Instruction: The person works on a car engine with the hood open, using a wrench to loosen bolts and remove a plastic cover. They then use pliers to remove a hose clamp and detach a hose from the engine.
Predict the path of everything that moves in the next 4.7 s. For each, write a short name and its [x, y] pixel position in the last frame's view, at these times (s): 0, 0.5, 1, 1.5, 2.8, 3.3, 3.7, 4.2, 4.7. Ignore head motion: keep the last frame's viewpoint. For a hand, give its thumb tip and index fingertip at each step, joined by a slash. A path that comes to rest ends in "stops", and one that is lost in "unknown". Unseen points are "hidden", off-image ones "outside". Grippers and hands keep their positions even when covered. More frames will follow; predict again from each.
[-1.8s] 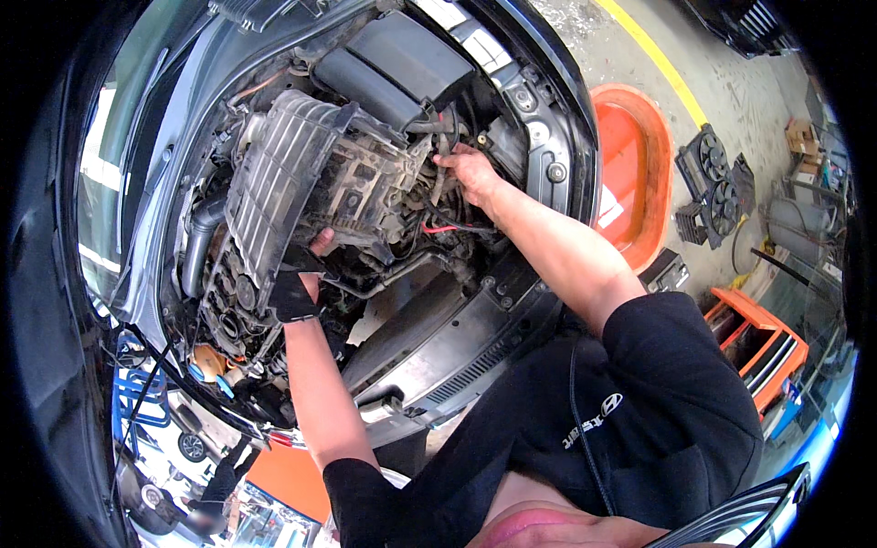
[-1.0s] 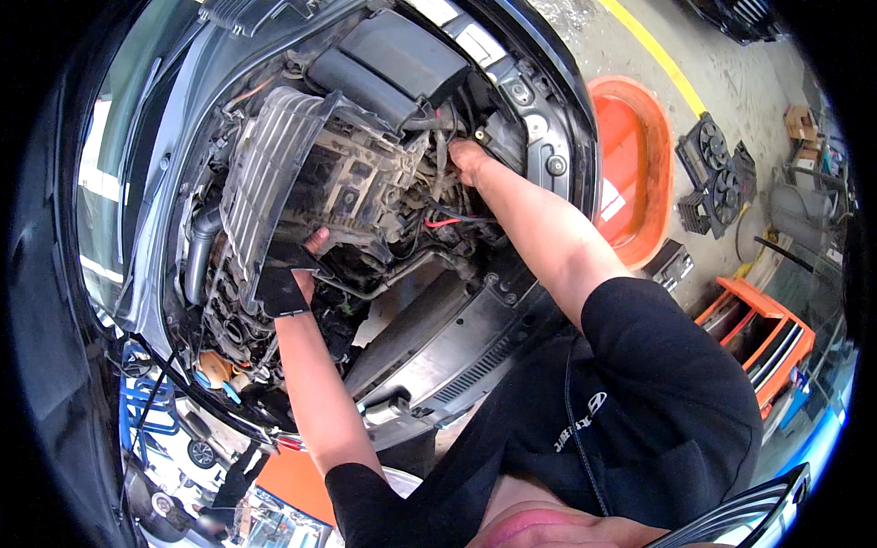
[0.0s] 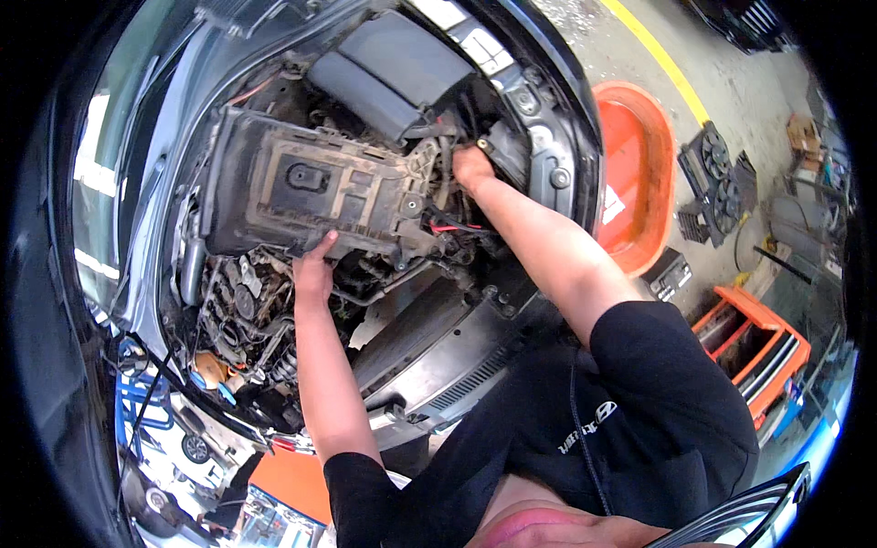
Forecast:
dusty black plastic battery tray: [312, 188] [329, 156] [343, 141] [337, 146] [332, 150] [341, 146] [346, 145] [350, 150] [350, 153]
red and black battery cable with clamp: [459, 229] [459, 229] [459, 229] [459, 229] [426, 235] [397, 216] stops
left hand: [334, 233]/[324, 226] [326, 196]/[301, 197] [363, 191]/[338, 209] [369, 206]/[340, 210] [310, 168]/[281, 164] [379, 213]/[362, 222] [382, 211]/[363, 219] [382, 211]/[375, 212] [379, 213]/[367, 216]
right hand: [451, 151]/[458, 154] [470, 164]/[474, 168] [479, 169]/[484, 170] [469, 184]/[474, 176] [430, 197]/[425, 193] [442, 143]/[455, 153] [445, 156]/[454, 161] [509, 112]/[491, 82] [515, 108]/[494, 86]

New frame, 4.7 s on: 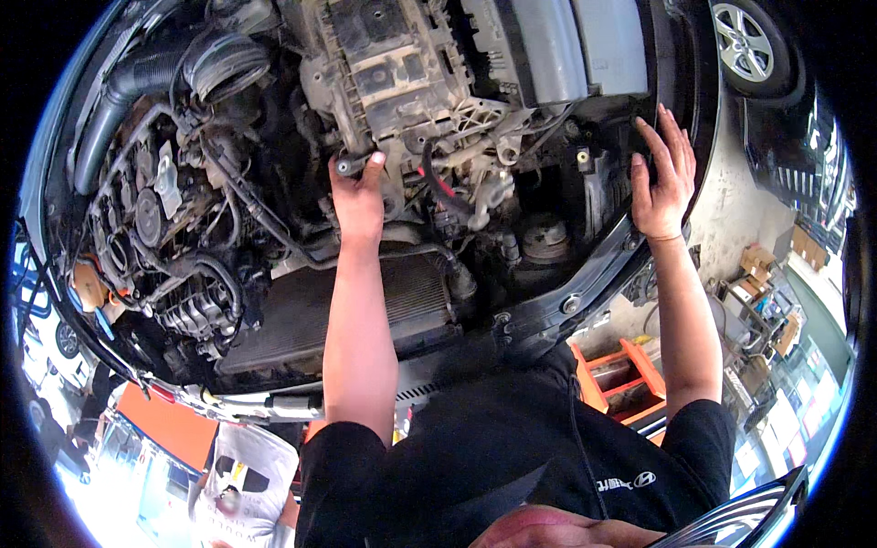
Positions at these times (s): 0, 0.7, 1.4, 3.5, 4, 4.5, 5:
dusty black plastic battery tray: [384, 58] [376, 51] [355, 41] hidden [380, 33] [372, 42] [375, 33]
left hand: [382, 153]/[358, 147] [379, 153]/[357, 143] [364, 151]/[372, 152] [387, 117]/[390, 125] [384, 131]/[359, 132] [385, 148]/[343, 150] unknown
right hand: [642, 154]/[641, 119] [641, 155]/[640, 124] [656, 150]/[663, 121] [606, 151]/[621, 114] [645, 147]/[644, 118] [643, 164]/[646, 131] [639, 167]/[645, 132]

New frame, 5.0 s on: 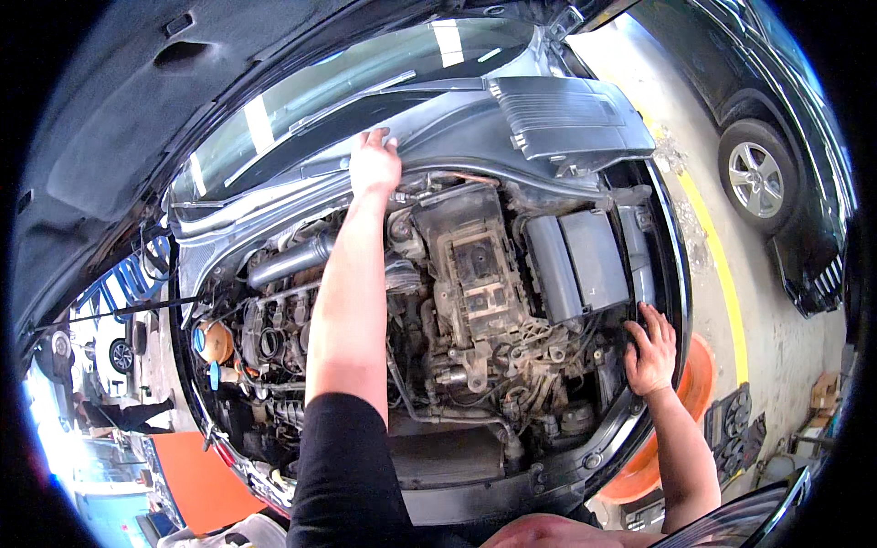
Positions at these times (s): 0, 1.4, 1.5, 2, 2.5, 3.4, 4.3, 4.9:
dusty black plastic battery tray: [476, 274] [476, 274] [476, 274] [476, 274] [476, 274] [491, 284] stops
small metal bolt: hidden hidden hidden [514, 415] [498, 309] [489, 244] stops
left hand: [395, 142]/[384, 131] [381, 109]/[385, 131] [395, 153]/[406, 176] [510, 410]/[519, 422] [460, 349]/[469, 355] [482, 359]/[458, 357] [481, 349]/[459, 348] [483, 349]/[461, 348]
right hand: [632, 348]/[632, 323] [632, 348]/[630, 324] [634, 346]/[632, 322] [533, 437]/[526, 417] [502, 301]/[509, 296] [496, 253]/[495, 244] stops

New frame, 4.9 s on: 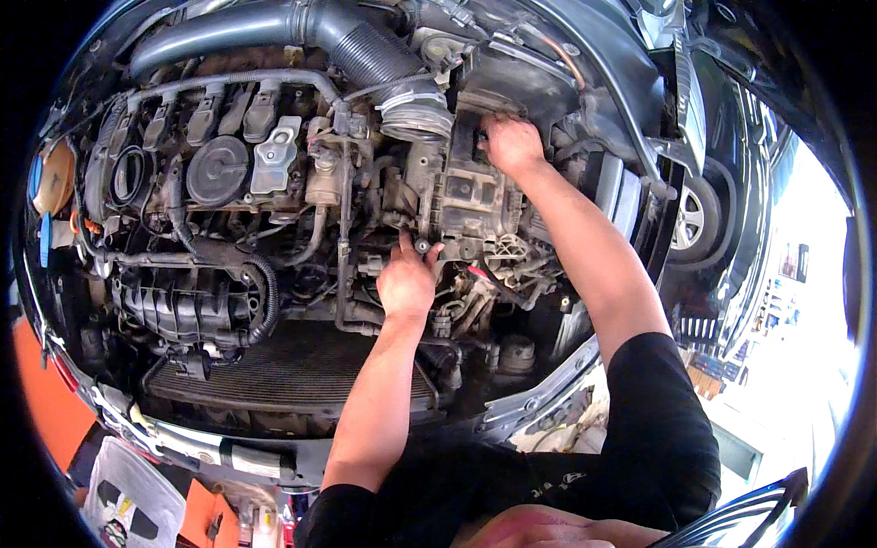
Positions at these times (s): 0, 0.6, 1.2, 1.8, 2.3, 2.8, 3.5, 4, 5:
red and black battery cable with clamp: [496, 284] [496, 284] [496, 284] [498, 297] [499, 307] [497, 316] [496, 319] [495, 318] [493, 311]
small metal bolt: hidden hidden hidden [509, 267] [474, 242] [468, 249] [467, 248] [466, 247] [482, 242]
left hand: [439, 246]/[401, 233] [441, 248]/[398, 235] [407, 236]/[407, 225] [499, 280]/[490, 262] [518, 346]/[509, 312] [522, 353]/[511, 334] [521, 356]/[510, 335] [522, 358]/[510, 337] [520, 322]/[518, 325]
right hand: [485, 139]/[491, 134] [484, 143]/[492, 134] [487, 160]/[495, 156] [528, 271]/[531, 253] [484, 247]/[482, 237] [474, 252]/[477, 246] [473, 252]/[479, 244] [472, 255]/[479, 246] [555, 300]/[562, 291]

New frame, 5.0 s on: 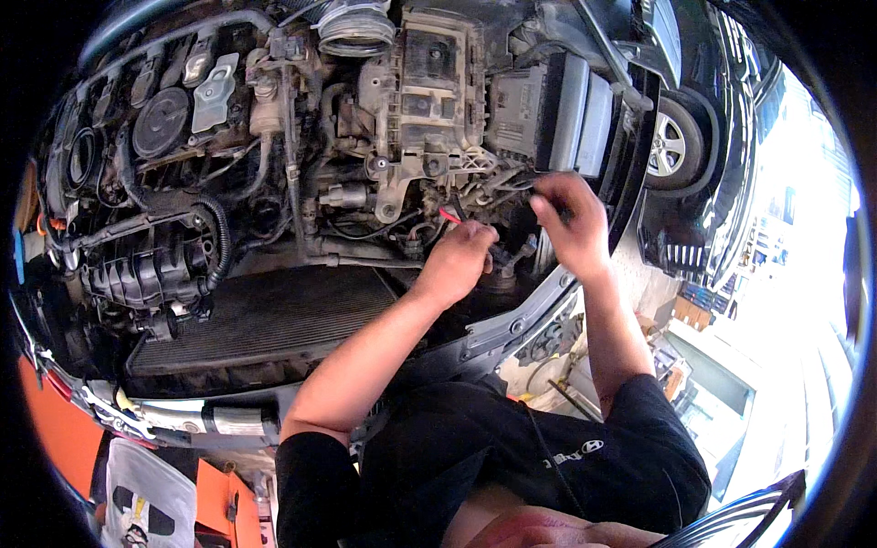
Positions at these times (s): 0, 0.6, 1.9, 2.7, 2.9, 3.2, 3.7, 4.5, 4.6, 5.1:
red and black battery cable with clamp: [463, 226] [479, 180] stops
small metal bolt: hidden [479, 281] [472, 175] [480, 178] [481, 179] [482, 180] [478, 177] [485, 179] [486, 179] hidden
left hand: [493, 235]/[492, 239] [478, 222]/[489, 223] [363, 317]/[362, 301] stops
right hand: [528, 207]/[534, 197] [489, 294]/[493, 281] [466, 165]/[470, 158] [475, 172]/[479, 166] [476, 173]/[480, 164] [473, 174]/[479, 166] [474, 174]/[477, 167] [481, 173]/[484, 164] [481, 175]/[484, 164] [478, 184]/[485, 176]

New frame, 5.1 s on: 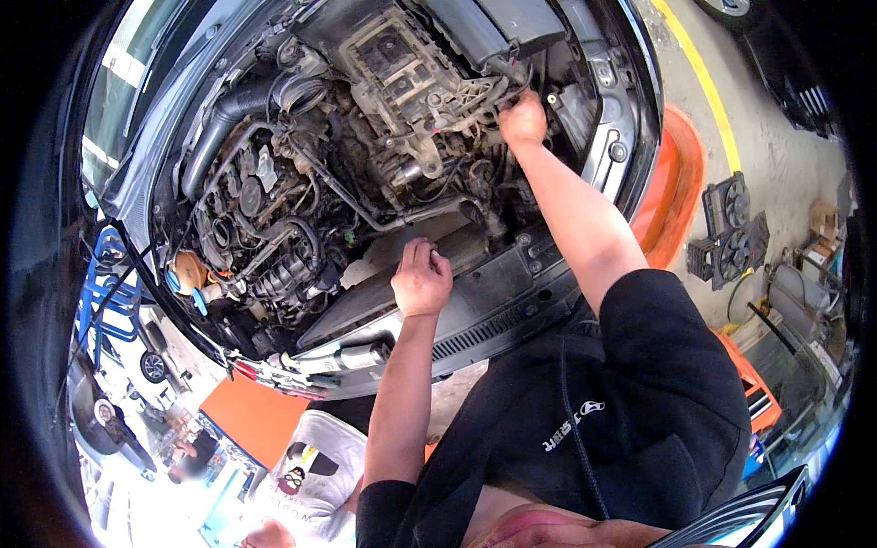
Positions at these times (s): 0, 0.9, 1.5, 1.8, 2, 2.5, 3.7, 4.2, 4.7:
small metal bolt: [434, 100] [431, 119] [423, 120] hidden hidden hidden hidden hidden hidden
left hand: [436, 253]/[432, 247] [442, 251]/[438, 246] [440, 252]/[436, 248] [441, 253]/[436, 249] [442, 252]/[437, 249] [448, 258]/[442, 252] [415, 274]/[401, 264] [333, 357]/[332, 368] [311, 368]/[308, 372]
right hand: [510, 107]/[516, 97] [447, 118]/[446, 117] [446, 122]/[445, 124] [444, 123]/[445, 123] [437, 107]/[441, 107] [400, 46]/[400, 42] [472, 236]/[463, 226] [547, 316]/[547, 307] [516, 330]/[515, 321]

